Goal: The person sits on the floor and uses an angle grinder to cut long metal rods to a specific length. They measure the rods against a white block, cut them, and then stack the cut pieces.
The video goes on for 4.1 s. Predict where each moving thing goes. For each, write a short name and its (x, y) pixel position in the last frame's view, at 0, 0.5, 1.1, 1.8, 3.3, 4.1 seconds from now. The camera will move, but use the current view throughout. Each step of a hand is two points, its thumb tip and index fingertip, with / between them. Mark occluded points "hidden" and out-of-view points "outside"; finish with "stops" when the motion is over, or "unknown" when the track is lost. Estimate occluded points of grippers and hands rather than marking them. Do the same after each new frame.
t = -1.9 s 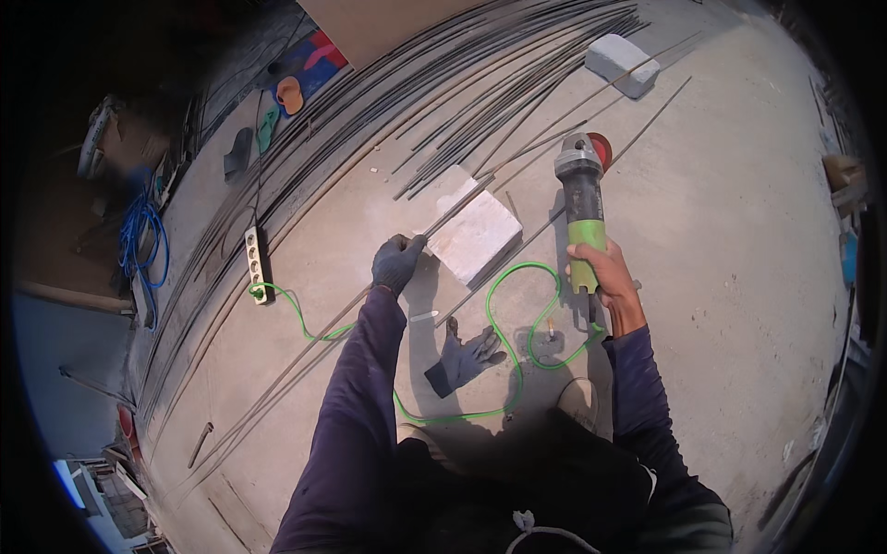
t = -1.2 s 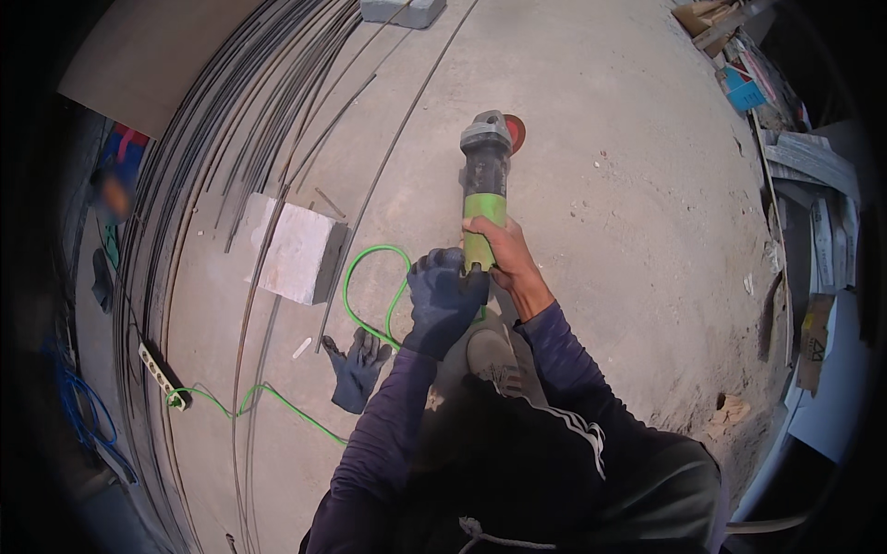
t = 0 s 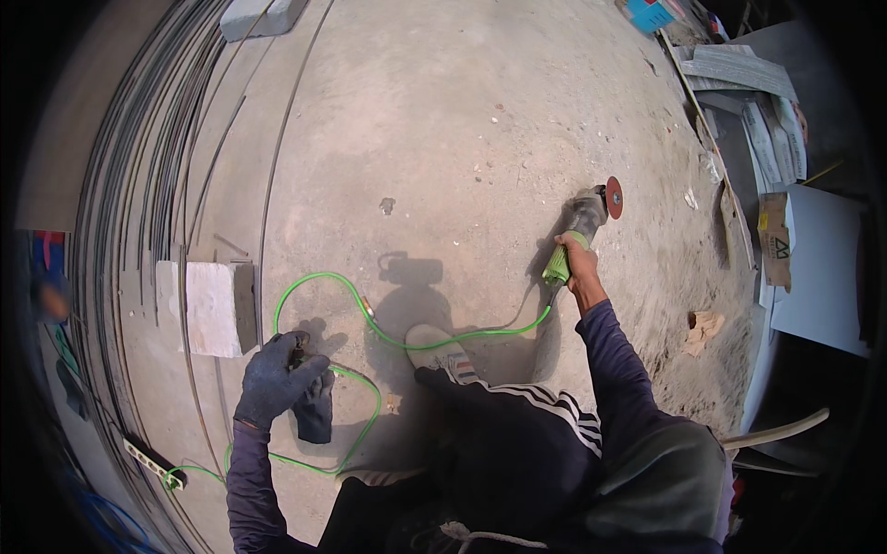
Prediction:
thin metal rod: (212, 94) (212, 94) (212, 94) (191, 88) (283, 117) (325, 145)
thin metal rod: (274, 159) (274, 159) (274, 159) (274, 159) (301, 169) (341, 149)
left hand: (319, 364)/(303, 339) (229, 373)/(213, 370) (173, 248)/(157, 249) (170, 168)/(173, 175) (291, 203)/(283, 222) (333, 264)/(339, 266)
right hand: (558, 237)/(563, 241) (573, 231)/(574, 239) (399, 278)/(409, 279) (401, 373)/(419, 371) (281, 278)/(288, 294) (340, 203)/(333, 220)

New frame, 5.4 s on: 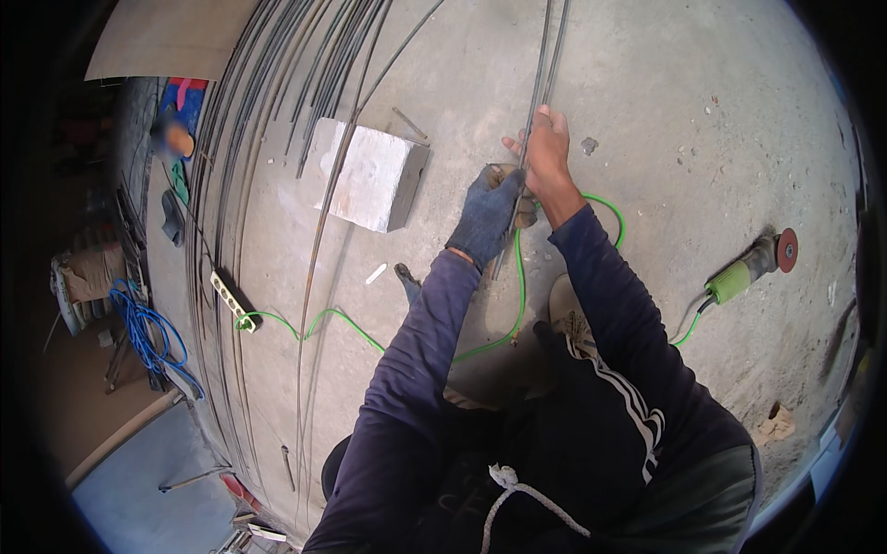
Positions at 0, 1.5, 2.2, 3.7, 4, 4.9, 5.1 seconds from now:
thin metal rod: (535, 97) (553, 42) (537, 66) (391, 221) (384, 216) (335, 285) (350, 268)
thin metal rod: (547, 97) (551, 54) (535, 77) (399, 218) (397, 211) (344, 284) (361, 266)
left hand: (520, 173)/(523, 178) (503, 193)/(526, 206) (489, 240)/(517, 252) (363, 263)/(359, 247) (413, 146)/(403, 139) (363, 272)/(361, 263) (376, 247)/(370, 235)
right hand: (542, 108)/(530, 113) (537, 107)/(523, 109) (517, 85)/(542, 58) (374, 332)/(373, 338) (369, 361)/(358, 348) (679, 218)/(674, 226) (700, 249)/(700, 255)

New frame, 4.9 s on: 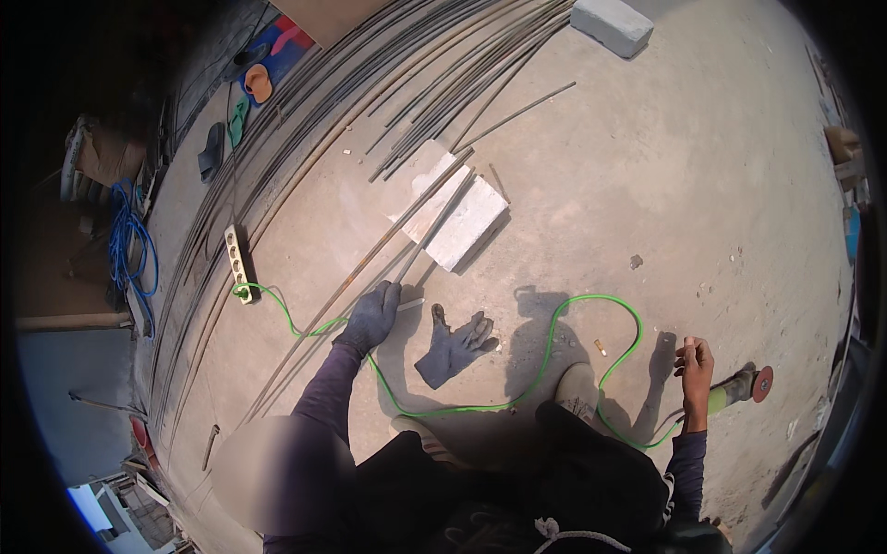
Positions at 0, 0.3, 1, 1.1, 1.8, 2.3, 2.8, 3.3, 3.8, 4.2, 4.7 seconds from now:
green angle grinder: (729, 392) (729, 392) (726, 393) (728, 394) (728, 398) (785, 379) (768, 294) (686, 216) (661, 225) (588, 238) (550, 245)
thin metal rod: (377, 298) (400, 288) (398, 287) (402, 285) (395, 287) stops
thin metal rod: (381, 301) (404, 291) (402, 290) (406, 288) (399, 290) stops
left hand: (399, 297)/(398, 288) (420, 279)/(418, 266) (426, 266)/(412, 263) (427, 266)/(412, 262) (420, 267)/(411, 261) (421, 263)/(413, 250) (426, 258)/(407, 237) (638, 303)/(625, 269) (623, 304)/(615, 289) (600, 240)/(577, 241) (577, 250)/(551, 243)
right hand: (685, 339)/(677, 345) (689, 370)/(687, 375) (714, 385)/(710, 396) (715, 385)/(710, 395) (712, 394)/(708, 400) (788, 383)/(783, 370) (758, 313)/(748, 287) (676, 220)/(656, 208) (633, 238)/(631, 233) (578, 298)/(593, 269) (542, 300)/(558, 275)

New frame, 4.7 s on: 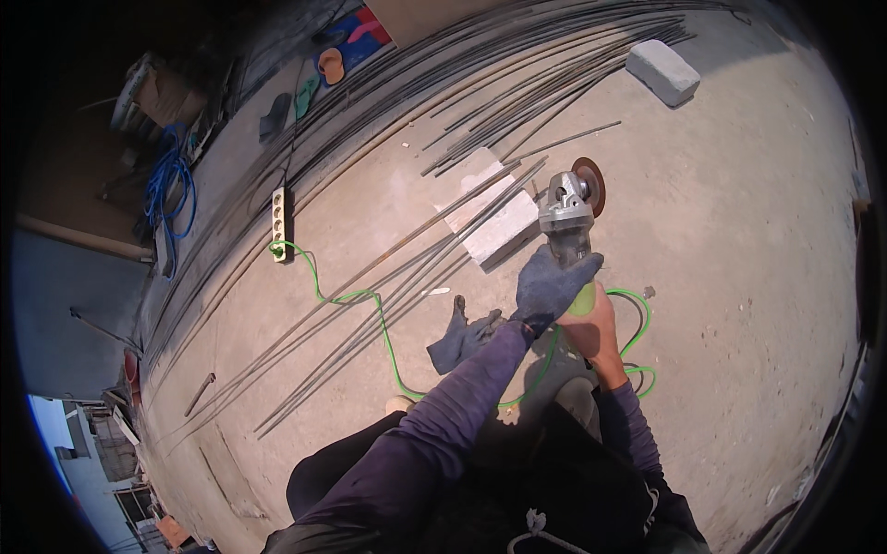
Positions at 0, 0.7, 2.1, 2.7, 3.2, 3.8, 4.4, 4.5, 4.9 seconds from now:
green angle grinder: (572, 247) (556, 210) (542, 200) (546, 201) (551, 201) (550, 197) stops
thin metal rod: (399, 276) (435, 255) (435, 255) (430, 260) stops
thin metal rod: (406, 283) (440, 259) (439, 260) stops
left hand: (595, 262)/(574, 255) (456, 243)/(447, 240) stops
right hand: (557, 304)/(575, 286) (565, 263)/(582, 237) (556, 253)/(573, 227) stops

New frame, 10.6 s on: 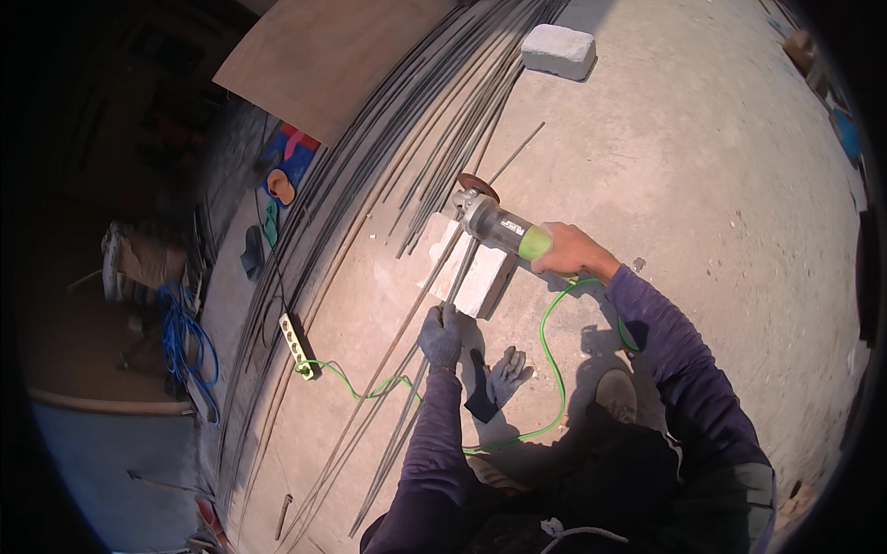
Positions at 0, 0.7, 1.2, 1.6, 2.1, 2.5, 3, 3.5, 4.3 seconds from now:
green angle grinder: (509, 230) (628, 223) (649, 232) (675, 238) (771, 292) (780, 369) (769, 367) (771, 360) (759, 364)
thin metal rod: (438, 331) (433, 320) (433, 320) (433, 320) (433, 320) (433, 320) (433, 320) (433, 320) (419, 329)
left hand: (451, 307)/(447, 309) (600, 313)/(583, 290) (620, 298)/(605, 279) (622, 307)/(613, 292) (572, 334)/(571, 316) (464, 369)/(457, 355) (378, 357)/(365, 351) (403, 375)/(406, 380) (401, 384)/(403, 390)
right hand: (539, 270)/(543, 246) (615, 231)/(609, 233) (628, 244)/(618, 248) (649, 253)/(639, 255) (766, 302)/(755, 295) (760, 379)/(775, 388) (748, 373)/(769, 390) (759, 372)/(781, 383) (584, 382)/(592, 363)

